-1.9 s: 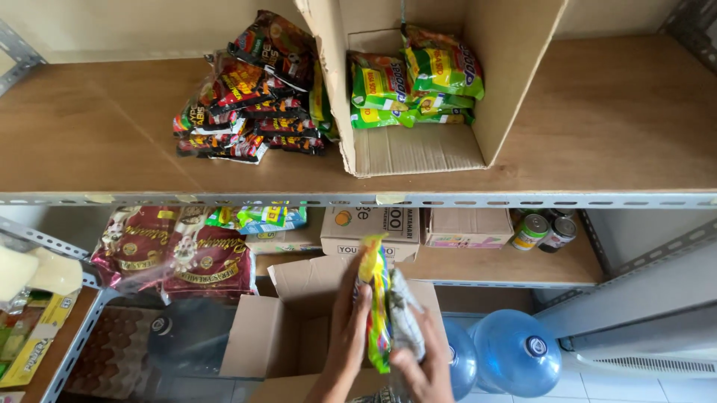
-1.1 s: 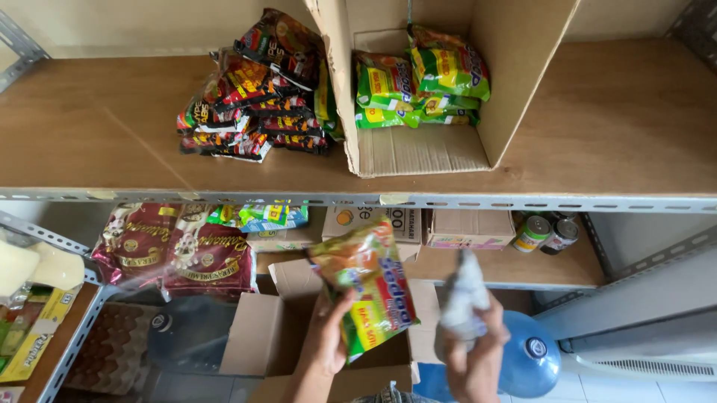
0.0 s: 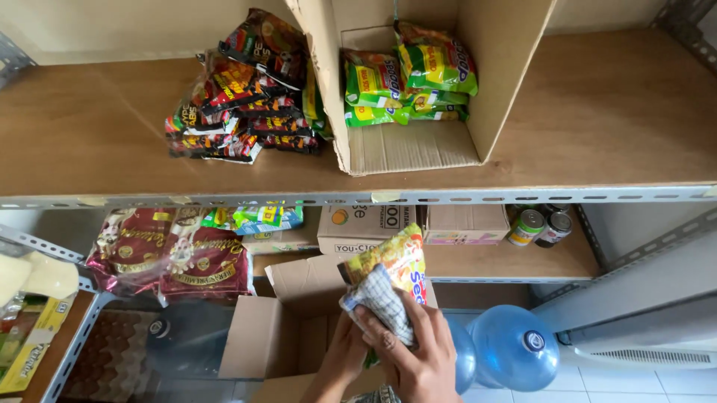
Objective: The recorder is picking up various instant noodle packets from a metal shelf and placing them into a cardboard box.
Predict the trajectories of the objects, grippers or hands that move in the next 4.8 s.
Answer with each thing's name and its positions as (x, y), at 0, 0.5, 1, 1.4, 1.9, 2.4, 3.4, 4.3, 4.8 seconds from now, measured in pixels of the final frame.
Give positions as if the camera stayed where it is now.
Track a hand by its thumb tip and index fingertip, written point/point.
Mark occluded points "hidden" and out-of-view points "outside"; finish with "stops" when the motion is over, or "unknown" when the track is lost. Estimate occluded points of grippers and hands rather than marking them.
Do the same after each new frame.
checkered cleaning cloth: (379, 305) (361, 321) (380, 311) (362, 332) (377, 312) (379, 298) (448, 314) (467, 304) (454, 302)
green Sedaap noodle packet: (389, 278) (350, 268) (336, 282) (351, 271) (376, 277) (377, 272) (413, 179) (378, 64) (374, 74)
left hand: (362, 314)/(366, 297) (318, 291)/(342, 280) (301, 294)/(328, 275) (318, 321)/(341, 336) (334, 305)/(360, 293) (347, 308)/(353, 293) (401, 201)/(364, 160) (414, 76)/(398, 54) (441, 168)/(451, 149)
right hand: (392, 333)/(383, 309) (374, 350)/(368, 327) (382, 335)/(374, 322) (381, 360)/(365, 339) (382, 337)/(376, 316) (383, 321)/(381, 303) (445, 320)/(452, 291) (454, 321)/(468, 302) (445, 319)/(455, 302)

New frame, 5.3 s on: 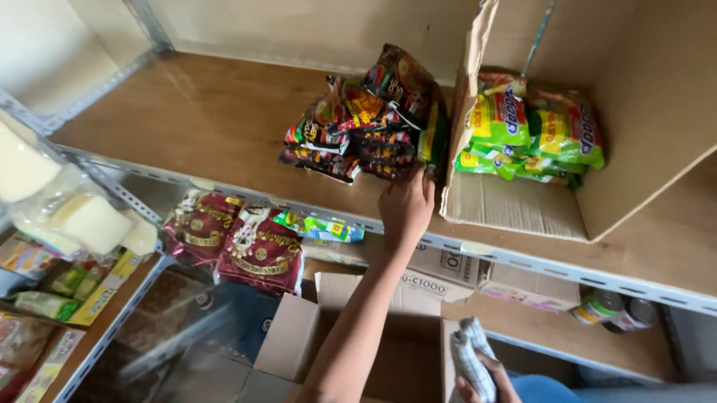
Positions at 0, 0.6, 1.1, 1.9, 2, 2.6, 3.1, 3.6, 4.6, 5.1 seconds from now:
checkered cleaning cloth: (473, 358) (448, 376) (420, 310) (371, 365) (422, 333) (418, 356) (419, 343) (418, 318) (415, 321) (421, 326)
green Sedaap noodle packet: (431, 139) (381, 218) (341, 347) (334, 339) (337, 352) (343, 365) (371, 331) (361, 349) (359, 357) (352, 346)
left hand: (430, 176)/(423, 175) (351, 228)/(367, 196) (301, 340)/(344, 304) (292, 334)/(330, 307) (299, 340)/(337, 317) (293, 327)/(337, 323) (312, 313)/(334, 301) (344, 328)/(379, 331) (339, 342)/(374, 324) (323, 325)/(350, 323)
right hand: (459, 379)/(470, 356) (444, 395)/(456, 370) (405, 333)/(415, 318) (386, 375)/(400, 348) (415, 356)/(426, 331) (423, 348)/(427, 331) (398, 361)/(409, 357) (408, 344)/(410, 318) (398, 343)/(405, 323) (400, 354)/(407, 332)

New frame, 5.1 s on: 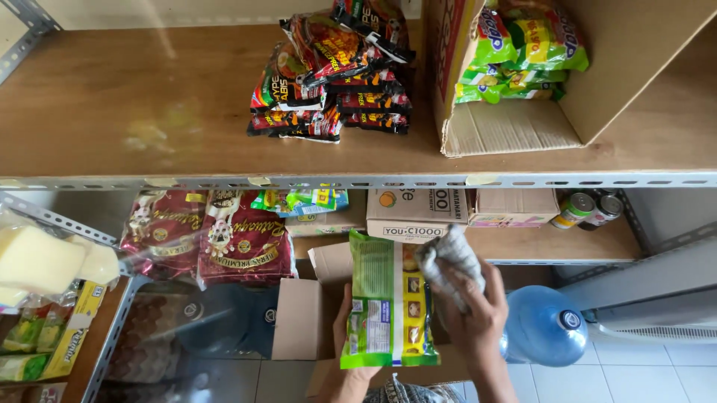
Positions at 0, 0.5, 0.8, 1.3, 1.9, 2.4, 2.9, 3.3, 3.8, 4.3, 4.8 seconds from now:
checkered cleaning cloth: (451, 264) (458, 267) (384, 349) (399, 338) (367, 355) (376, 361) (412, 311) (435, 373) (396, 325) (402, 307) (421, 277)
green Sedaap noodle packet: (389, 300) (383, 311) (393, 291) (401, 295) (373, 291) (356, 299) (380, 301) (404, 300) (379, 277) (400, 291) (390, 300)
left hand: (345, 290)/(375, 280) (341, 297)/(367, 288) (351, 300)/(381, 297) (370, 297)/(399, 283) (345, 296)/(376, 289) (328, 297)/(356, 280) (349, 308)/(356, 267) (365, 312)/(365, 273) (367, 312)/(360, 283) (399, 336)/(382, 285) (377, 314)/(373, 281)
right hand: (435, 296)/(439, 272) (460, 295)/(460, 271) (398, 366)/(392, 342) (411, 346)/(400, 328) (383, 364)/(387, 354) (388, 376)/(389, 360) (394, 335)/(409, 296) (439, 331)/(425, 284) (423, 344)/(421, 317) (413, 325)/(397, 308) (418, 314)/(409, 291)

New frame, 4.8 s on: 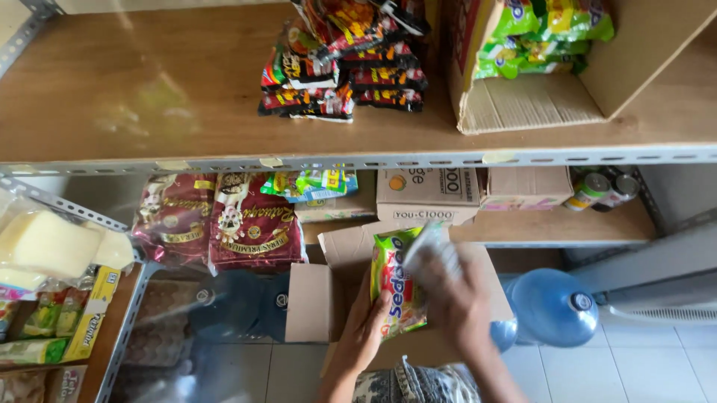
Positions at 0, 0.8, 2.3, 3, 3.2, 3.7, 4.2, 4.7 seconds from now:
checkered cleaning cloth: (431, 255) (401, 306) (458, 325) (478, 254) (488, 274) (571, 275) (556, 274) (536, 272)
green Sedaap noodle packet: (400, 280) (377, 251) (414, 288) (413, 288) (425, 263) (653, 60) outside outside
left hand: (387, 294)/(382, 262) (357, 285)/(378, 266) (381, 293)/(372, 263) (373, 284)/(413, 264) (390, 262)/(433, 240) (617, 106)/(581, 41) outside (574, 1)/outside
right hand: (428, 293)/(420, 269) (415, 328)/(407, 299) (443, 295)/(445, 273) (468, 272)/(475, 248) (486, 299)/(486, 277) (568, 289)/(569, 274) (557, 281)/(551, 266) (539, 276)/(535, 265)

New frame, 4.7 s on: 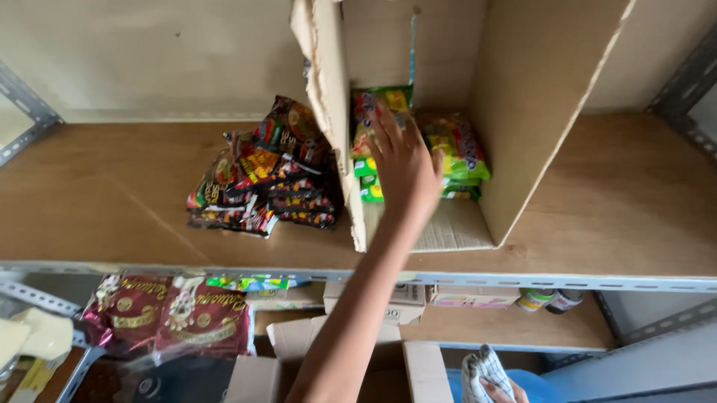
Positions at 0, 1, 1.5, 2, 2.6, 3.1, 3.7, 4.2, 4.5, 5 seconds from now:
checkered cleaning cloth: (484, 375) (406, 386) (365, 364) (325, 368) outside (386, 379) (353, 389) (332, 400) (387, 329) (381, 327)
green Sedaap noodle packet: (381, 123) (368, 132) stops
green Sedaap noodle packet: (255, 283) (258, 281) (321, 351) (351, 348) (363, 379) (372, 341) (358, 352) (351, 356) (343, 379) (336, 379)
left hand: (440, 153)/(408, 117) (270, 275)/(271, 279) (310, 372)/(310, 371) (328, 396)/(323, 394) (311, 392)/(325, 363) (321, 360)/(355, 355) (346, 366)/(372, 369) (338, 375)/(358, 361) (334, 378)/(348, 346) (305, 391)/(333, 372)
right hand: (485, 380)/(484, 367) (410, 395)/(411, 376) (359, 386)/(361, 362) (341, 381)/(342, 356) (422, 375)/(411, 370) (391, 397)/(397, 380) outside/(355, 382) outside/(339, 395) (375, 352)/(380, 326) (371, 352)/(372, 331)

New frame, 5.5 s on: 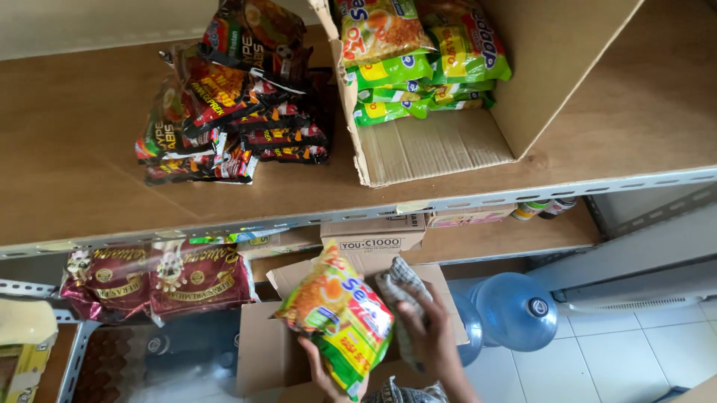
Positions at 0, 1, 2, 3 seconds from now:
checkered cleaning cloth: (406, 297) (408, 281) (400, 306) (367, 364)
green Sedaap noodle packet: (337, 320) (368, 332) (345, 321) (351, 305)
left hand: (301, 342)/(326, 305) (341, 335)/(363, 309) (318, 324)/(340, 307) (336, 330)/(337, 294)
right hand: (407, 307)/(402, 288) (398, 304)/(401, 277) (402, 327)/(403, 296) (386, 351)/(383, 328)

